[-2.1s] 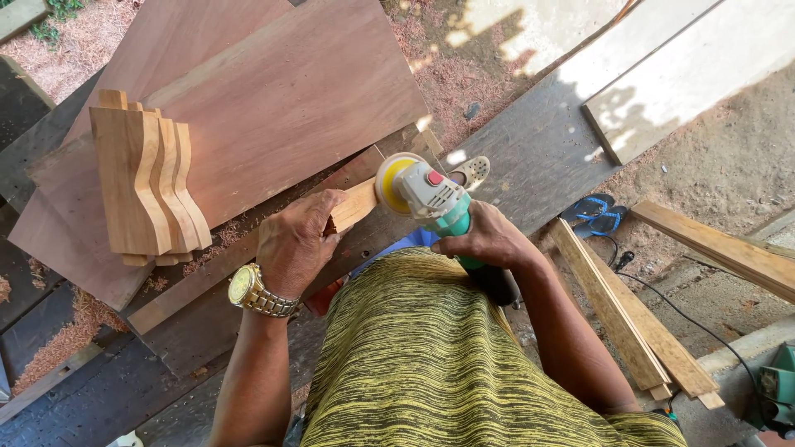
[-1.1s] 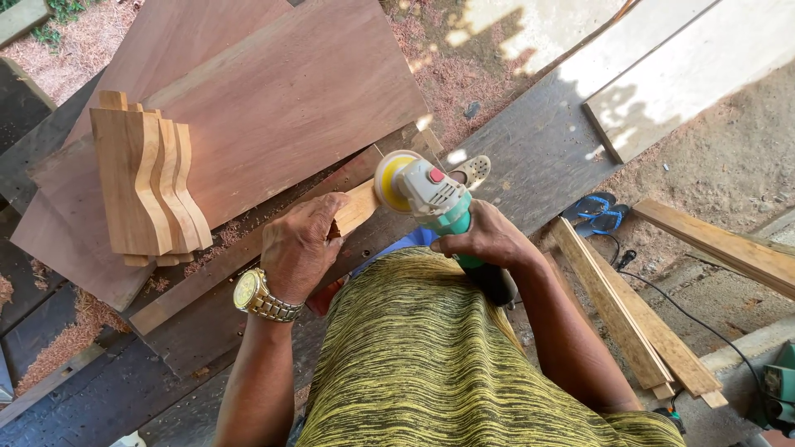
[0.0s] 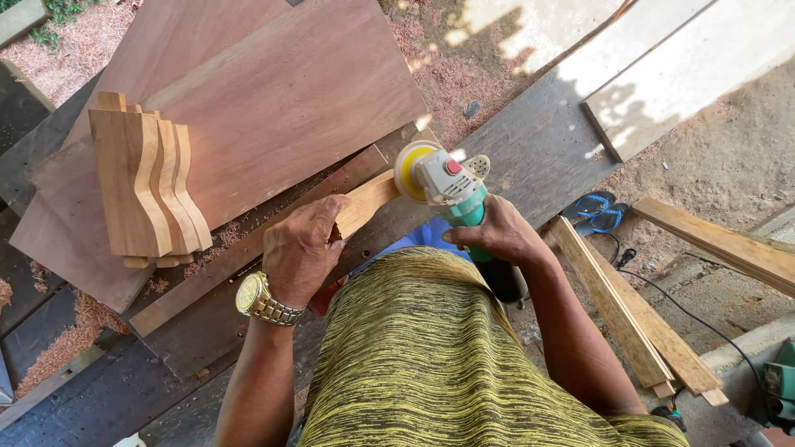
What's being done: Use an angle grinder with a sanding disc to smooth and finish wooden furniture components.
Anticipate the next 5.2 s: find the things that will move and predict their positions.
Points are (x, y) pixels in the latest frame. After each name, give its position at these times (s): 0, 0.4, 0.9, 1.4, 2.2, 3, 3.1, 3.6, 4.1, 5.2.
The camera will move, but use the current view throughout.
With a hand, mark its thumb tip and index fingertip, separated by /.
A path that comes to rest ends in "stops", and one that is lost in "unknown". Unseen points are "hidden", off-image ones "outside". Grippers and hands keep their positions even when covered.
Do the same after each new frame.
green and gray angle grinder: (465, 205) (459, 208) (463, 205) (448, 210) (463, 209) (470, 212) (468, 213) (466, 212) (461, 214) (454, 213)

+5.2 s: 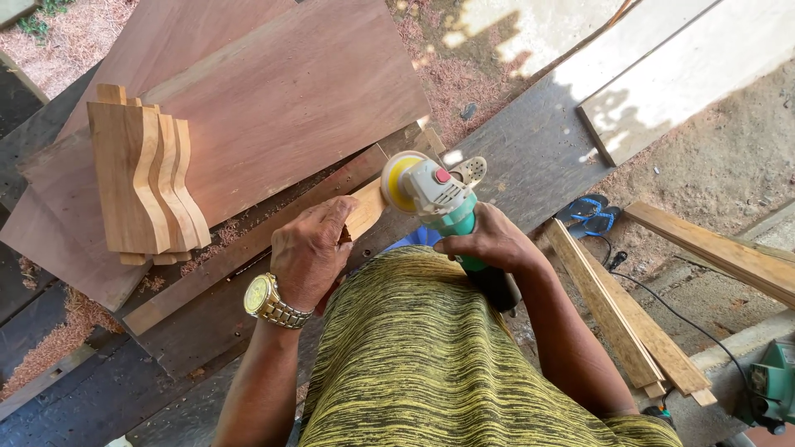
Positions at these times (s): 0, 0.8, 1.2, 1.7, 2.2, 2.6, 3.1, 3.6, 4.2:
green and gray angle grinder: (455, 211) (457, 212) (474, 205) (460, 209) (451, 209) (450, 208) (449, 208) (450, 208) (460, 209)
right hand: (444, 248)/(448, 232) (444, 247)/(453, 232) (458, 239)/(464, 224) (448, 244)/(456, 224) (440, 247)/(445, 215) (439, 246)/(444, 215) (438, 247)/(443, 216) (439, 247)/(443, 217) (448, 244)/(453, 215)

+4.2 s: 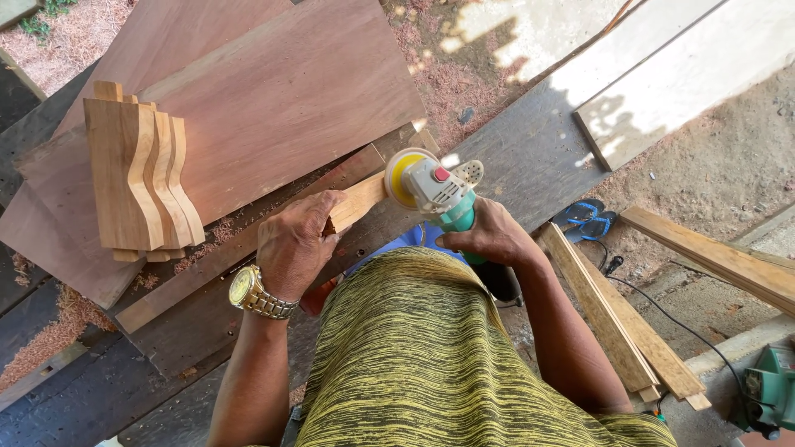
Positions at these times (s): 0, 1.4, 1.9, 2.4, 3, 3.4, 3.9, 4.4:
right hand: (444, 244)/(448, 215) (438, 246)/(441, 214) (432, 246)/(433, 218) (437, 243)/(440, 213) (445, 238)/(450, 217) (450, 236)/(453, 219) (458, 234)/(460, 219) (446, 240)/(448, 222)

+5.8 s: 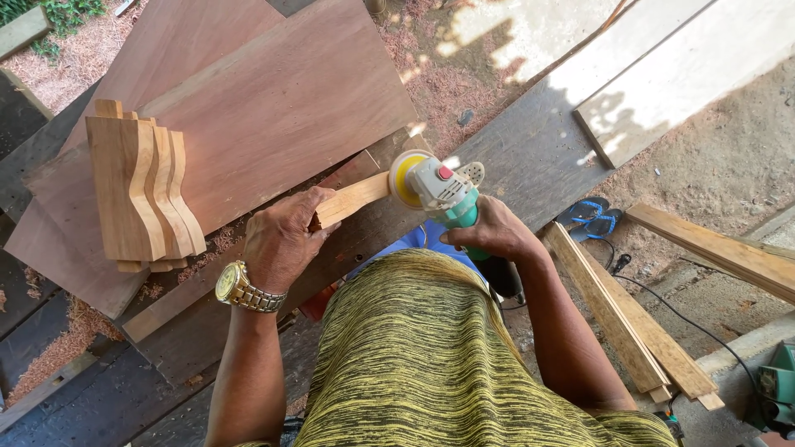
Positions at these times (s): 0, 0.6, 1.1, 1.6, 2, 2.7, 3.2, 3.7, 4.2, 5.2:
green and gray angle grinder: (458, 206) (462, 209) (443, 210) (444, 211) (452, 209) (467, 210) (450, 210) (447, 210) (460, 206) (453, 205)
right hand: (448, 241)/(453, 225) (451, 243)/(453, 225) (433, 249)/(436, 216) (434, 249)/(438, 215) (444, 245)/(449, 214) (458, 243)/(462, 228) (442, 246)/(446, 218) (440, 246)/(443, 213) (451, 239)/(456, 224) (444, 241)/(444, 215)

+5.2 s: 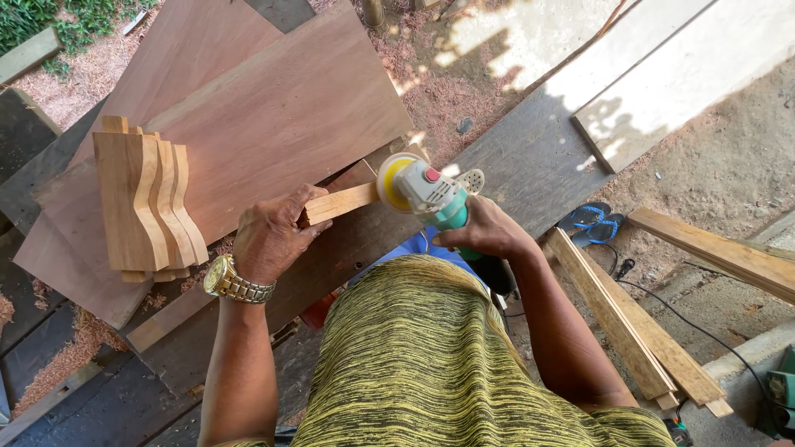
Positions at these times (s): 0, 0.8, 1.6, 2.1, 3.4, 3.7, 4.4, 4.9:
green and gray angle grinder: (447, 207) (456, 204) (548, 231) (572, 250) (506, 175) (465, 197) (422, 217) (422, 218)
curved wooden furniture piece: (353, 199) (348, 196) (339, 202) (345, 218) (349, 226) stops
left hand: (328, 225)/(323, 187) (322, 221)/(317, 189) (313, 217)/(298, 199) (311, 236)/(306, 225) (336, 259)/(315, 244) stops
right hand: (439, 243)/(438, 218) (447, 237)/(449, 221) (524, 242)/(533, 233) (552, 254)/(562, 249) (494, 206)/(502, 191) (456, 231)/(466, 210) (419, 254)/(427, 214) (419, 254)/(427, 216)

